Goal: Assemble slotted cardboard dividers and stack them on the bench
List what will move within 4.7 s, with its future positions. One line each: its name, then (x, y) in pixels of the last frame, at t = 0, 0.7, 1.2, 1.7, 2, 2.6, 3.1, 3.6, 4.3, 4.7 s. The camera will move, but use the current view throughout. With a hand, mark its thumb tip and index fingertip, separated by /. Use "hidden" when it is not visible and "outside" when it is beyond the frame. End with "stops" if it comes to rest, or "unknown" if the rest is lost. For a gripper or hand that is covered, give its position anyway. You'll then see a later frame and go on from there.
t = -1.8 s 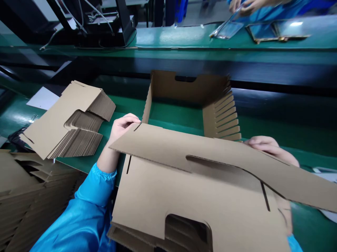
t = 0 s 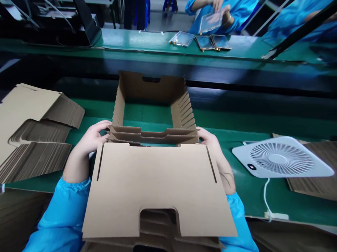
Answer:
slotted cardboard divider: (153, 137) (152, 147) stops
slotted cardboard divider: (158, 182) (158, 182) (158, 182) (159, 165) (162, 158) (166, 122) (166, 128) (157, 134) (152, 131) (152, 132)
left hand: (117, 135)/(115, 132) (111, 127)/(108, 125) (97, 152)/(109, 128) (103, 130)/(106, 127) (105, 130)/(107, 130) (101, 131)/(104, 127) (106, 128)/(106, 129) (109, 130)/(105, 129) (107, 126)/(104, 124) (107, 126)/(104, 125)
right hand: (189, 136)/(191, 136) (206, 141)/(199, 133) (214, 159)/(198, 133) (201, 135)/(202, 134) (194, 137)/(196, 134) (192, 135)/(196, 136) (188, 137)/(195, 133) (190, 136)/(194, 134) (193, 134)/(193, 136) (190, 135)/(192, 136)

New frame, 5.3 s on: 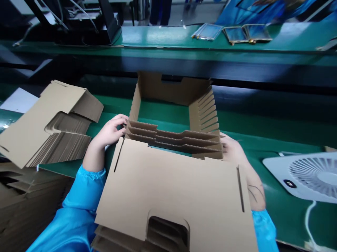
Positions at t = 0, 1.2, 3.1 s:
slotted cardboard divider: (172, 195) (175, 165) (171, 137)
left hand: (131, 130)/(128, 130) (125, 125)/(126, 124) (107, 166)/(123, 133)
right hand: (198, 148)/(204, 145) (222, 140)/(221, 139) (222, 163)/(224, 133)

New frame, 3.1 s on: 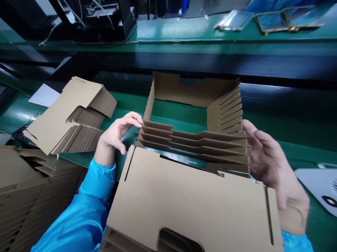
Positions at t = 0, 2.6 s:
left hand: (121, 160)/(137, 129) (136, 140)/(133, 135)
right hand: (245, 168)/(249, 135) (261, 173)/(265, 159)

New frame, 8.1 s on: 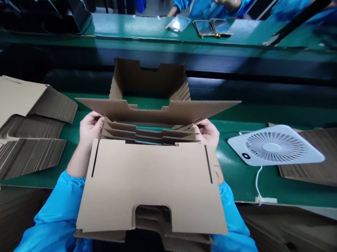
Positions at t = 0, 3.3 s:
left hand: (107, 115)/(102, 117) (113, 117)/(109, 121)
right hand: (190, 124)/(191, 127) (183, 126)/(184, 127)

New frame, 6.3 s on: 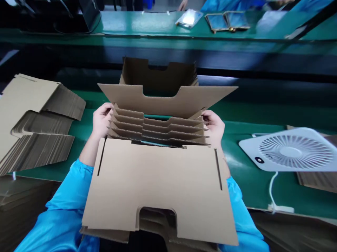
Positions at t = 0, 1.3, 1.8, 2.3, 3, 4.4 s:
slotted cardboard divider: (160, 105) (158, 107) (161, 99) (160, 114) (162, 115) (155, 120)
left hand: (117, 110)/(114, 111) (118, 108)/(117, 110) (118, 110)/(114, 109) (119, 115)/(118, 116) stops
right hand: (196, 116)/(198, 118) (201, 123)/(202, 124) (204, 125)/(203, 126) (192, 132)/(193, 133) (192, 133)/(192, 133) unknown

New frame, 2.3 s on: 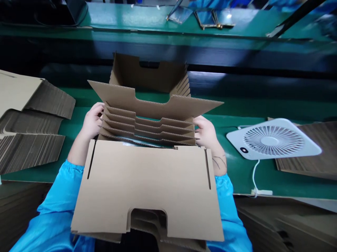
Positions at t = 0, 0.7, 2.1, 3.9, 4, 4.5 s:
slotted cardboard divider: (152, 110) (154, 111) (147, 116) stops
slotted cardboard divider: (149, 185) (149, 185) (149, 185) (149, 185) (149, 186) (149, 163)
left hand: (111, 112)/(110, 113) (110, 114)/(111, 115) (112, 114)/(109, 114) (80, 157)/(105, 106) (83, 155)/(106, 106) (91, 122)/(102, 108)

